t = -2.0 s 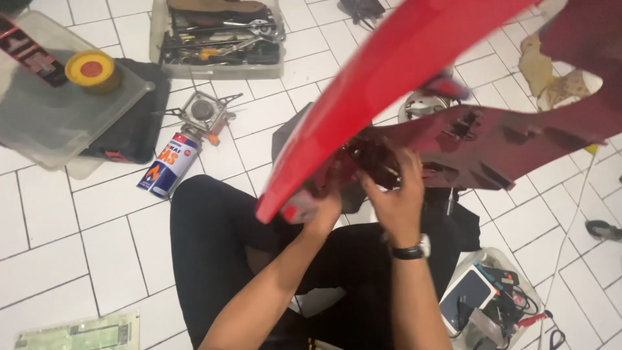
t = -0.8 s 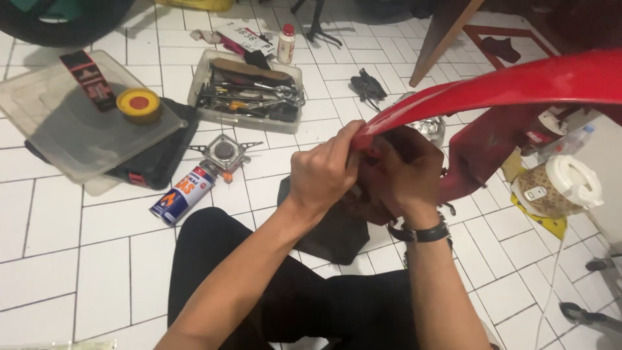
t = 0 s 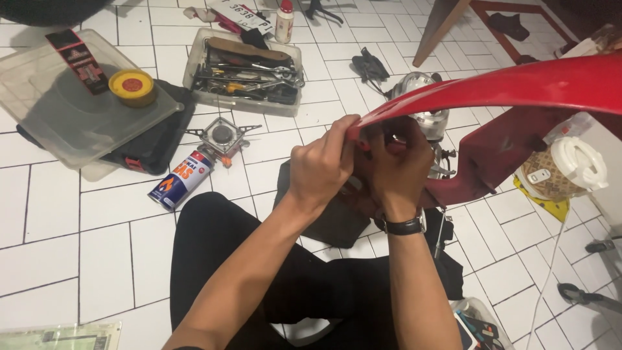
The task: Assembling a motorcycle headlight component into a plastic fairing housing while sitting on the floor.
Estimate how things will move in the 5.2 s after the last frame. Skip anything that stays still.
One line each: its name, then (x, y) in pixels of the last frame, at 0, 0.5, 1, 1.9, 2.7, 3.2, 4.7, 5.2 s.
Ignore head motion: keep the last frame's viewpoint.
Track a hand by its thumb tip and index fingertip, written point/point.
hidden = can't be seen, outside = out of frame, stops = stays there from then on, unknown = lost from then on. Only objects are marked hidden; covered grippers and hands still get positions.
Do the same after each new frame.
red plastic motorcycle fairing: (481, 126) (475, 131) (470, 126) (413, 185) (403, 169) (394, 165) (399, 166) (375, 176)
left hand: (348, 134)/(351, 116) (349, 132)/(353, 116) (347, 134)/(351, 117) (325, 159)/(315, 176) (317, 162)/(314, 159) (315, 161)/(311, 156) (323, 168)/(318, 162) (314, 178)/(307, 168)
right hand: (373, 127)/(383, 124) (375, 140)/(382, 129) (374, 137)/(378, 126) (371, 197)/(402, 170) (356, 184)/(373, 164) (355, 179)/(369, 158) (343, 166)/(348, 145) (464, 224)/(486, 225)

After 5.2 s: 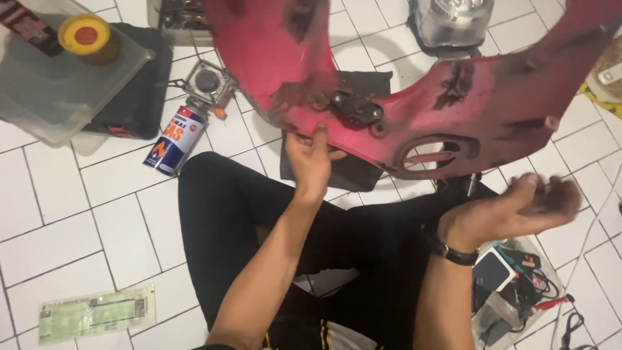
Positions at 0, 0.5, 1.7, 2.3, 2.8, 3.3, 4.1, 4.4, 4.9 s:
red plastic motorcycle fairing: (398, 112) (374, 113) (347, 157) (245, 103) (244, 107) (263, 115) (266, 125) (311, 142) (337, 135)
left hand: (321, 123)/(312, 111) (331, 128)/(333, 114) (255, 117)/(254, 120) (213, 106)/(174, 84) (201, 117)/(170, 100) (226, 123)/(197, 106) (264, 130)/(241, 109) (283, 148)/(263, 132) (287, 152)/(277, 138)
right hand: (519, 167)/(552, 167) (463, 146)/(451, 130) (453, 152)/(434, 156) (360, 135)/(359, 124) (336, 135)/(332, 123) (367, 123)/(370, 112) (378, 158)/(388, 138) (483, 130)/(456, 132) (447, 148)/(435, 152)

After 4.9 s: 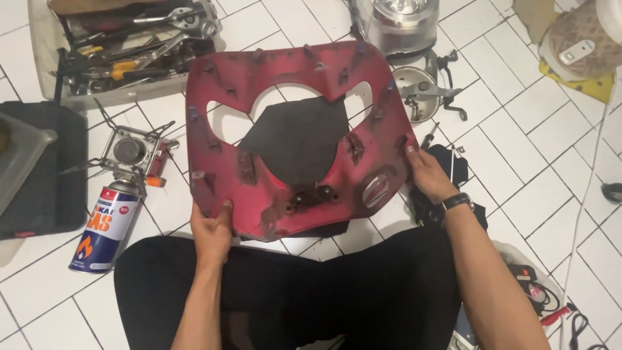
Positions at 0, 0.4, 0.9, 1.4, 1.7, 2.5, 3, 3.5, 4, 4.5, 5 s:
red plastic motorcycle fairing: (296, 141) (296, 150) (300, 146) (296, 107) stops
motorcycle headlight assembly: (398, 21) (398, 21) (398, 21) (398, 21) (398, 21) outside outside hidden hidden hidden (312, 88)
left hand: (228, 201)/(214, 186) (227, 201)/(215, 185) (227, 195)/(205, 185) (270, 72)/(256, 53) outside outside outside outside outside (178, 40)/(176, 36) (241, 130)/(248, 133)
right hand: (409, 148)/(399, 151) (406, 156)/(396, 161) (439, 138)/(412, 145) (452, 52)/(457, 38) (426, 50)/(445, 2) (452, 9)/outside outside unknown

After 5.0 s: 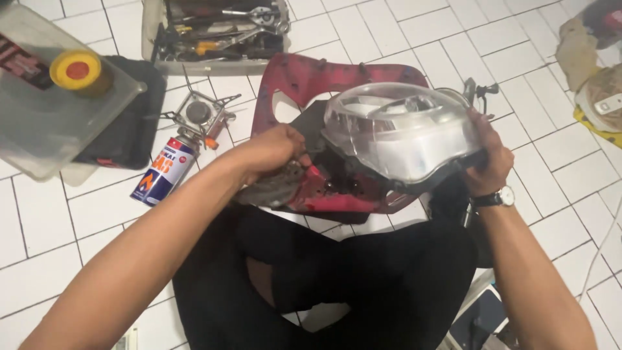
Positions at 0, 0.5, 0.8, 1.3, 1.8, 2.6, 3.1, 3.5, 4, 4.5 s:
motorcycle headlight assembly: (400, 134) (372, 159) (363, 171) (372, 154) (371, 173) (342, 185) (338, 190) (320, 191) (318, 188) (315, 190)
black wiping cloth: (452, 202) (452, 202) (452, 202) (454, 225) (562, 241) (387, 190) (387, 230) (371, 220) (377, 208) (374, 201)
left hand: (298, 150)/(302, 153) (307, 160)/(306, 163) (367, 180)/(350, 131) (361, 165)/(378, 119) (366, 212)/(368, 158) (346, 225)/(308, 220) (321, 227)/(324, 224) (327, 218)/(328, 220) (320, 214)/(322, 217) (315, 216)/(323, 221)
right hand: (451, 140)/(483, 115) (424, 162)/(432, 138) (414, 178)/(415, 146) (476, 234)/(488, 216) (615, 245)/(591, 224) (374, 215)/(379, 184) (413, 224)/(403, 222) (384, 204)/(370, 203) (384, 199)/(373, 205) (373, 193)/(373, 193)

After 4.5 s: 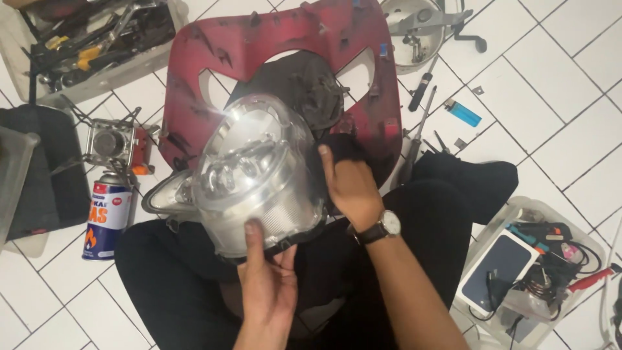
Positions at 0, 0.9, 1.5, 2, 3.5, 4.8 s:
motorcycle headlight assembly: (259, 177) (245, 175) (246, 176) (256, 172) (306, 133) (294, 137)
black wiping cloth: (338, 157) (347, 150) (331, 161) (303, 226) (317, 212) (304, 218)
left hand: (248, 227)/(268, 220) (227, 216)/(244, 205) (230, 220)/(247, 207) (250, 212)/(269, 209) (286, 202)/(303, 191) (284, 204)/(287, 202)
right hand: (325, 159)/(329, 155) (315, 139)/(326, 159) (325, 144)/(307, 157) (324, 209)/(305, 222) (320, 195)/(316, 187) (296, 213)/(296, 210)

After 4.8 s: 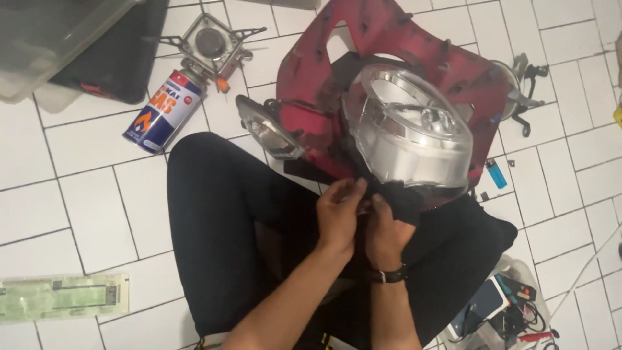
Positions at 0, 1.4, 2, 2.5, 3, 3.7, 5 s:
motorcycle headlight assembly: (408, 131) (459, 98) (502, 102) (497, 101) (490, 99) (465, 92) (472, 95)
black wiping cloth: (398, 201) (388, 122) (461, 112) (493, 109) (487, 127) (471, 113) (470, 117)
left hand: (366, 183)/(363, 183) (522, 33)/(522, 28) (530, 68)/(537, 53) (534, 65)/(539, 50) (526, 62)/(528, 41) (489, 74)/(527, 39) (494, 60)/(525, 33)
right hand: (377, 195)/(377, 193) (369, 113)/(365, 100) (511, 110)/(502, 67) (515, 106)/(525, 87) (470, 149)/(476, 129) (461, 144)/(462, 127) (473, 147)/(473, 139)

